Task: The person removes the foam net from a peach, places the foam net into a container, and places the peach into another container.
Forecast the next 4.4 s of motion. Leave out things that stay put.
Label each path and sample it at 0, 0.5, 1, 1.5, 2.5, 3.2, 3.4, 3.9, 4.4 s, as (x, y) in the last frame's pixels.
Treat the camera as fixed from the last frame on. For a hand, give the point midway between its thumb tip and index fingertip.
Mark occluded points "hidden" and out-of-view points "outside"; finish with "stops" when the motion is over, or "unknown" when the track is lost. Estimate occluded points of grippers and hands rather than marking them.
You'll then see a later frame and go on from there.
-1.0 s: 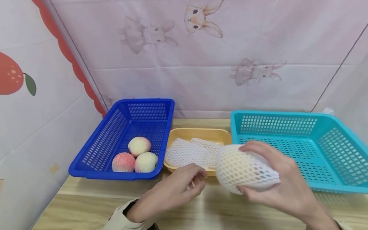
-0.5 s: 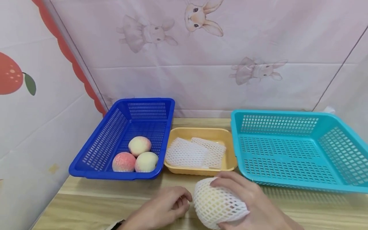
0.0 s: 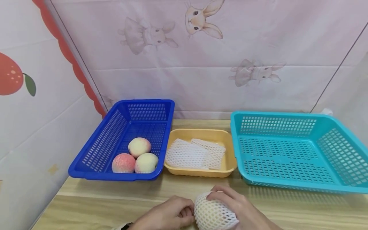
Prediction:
yellow peach: (212, 213) (214, 209) (215, 208) (215, 206) (210, 204) (211, 206) (210, 205) (201, 200) (182, 185)
white foam net: (216, 213) (219, 209) (219, 209) (221, 207) (222, 206) (221, 208) (221, 208) (221, 204) (221, 186)
left hand: (192, 219) (197, 212) (203, 202) (206, 205) (205, 201) (205, 205) (204, 204) (200, 201) (180, 184)
right hand: (207, 213) (211, 208) (212, 206) (221, 203) (225, 205) (227, 207) (228, 207) (233, 204) (233, 184)

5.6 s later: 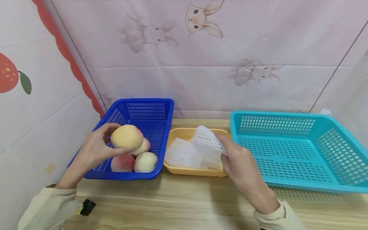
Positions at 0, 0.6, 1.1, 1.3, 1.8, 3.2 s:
yellow peach: (127, 139) (118, 136) (114, 140) (111, 142) (112, 144) (118, 143)
white foam net: (208, 144) (201, 138) (199, 131) (202, 136) (205, 147) (205, 148)
left hand: (125, 138) (116, 135) (113, 139) (110, 141) (111, 142) (119, 137)
right hand: (216, 143) (210, 139) (206, 135) (202, 138) (192, 147) (194, 147)

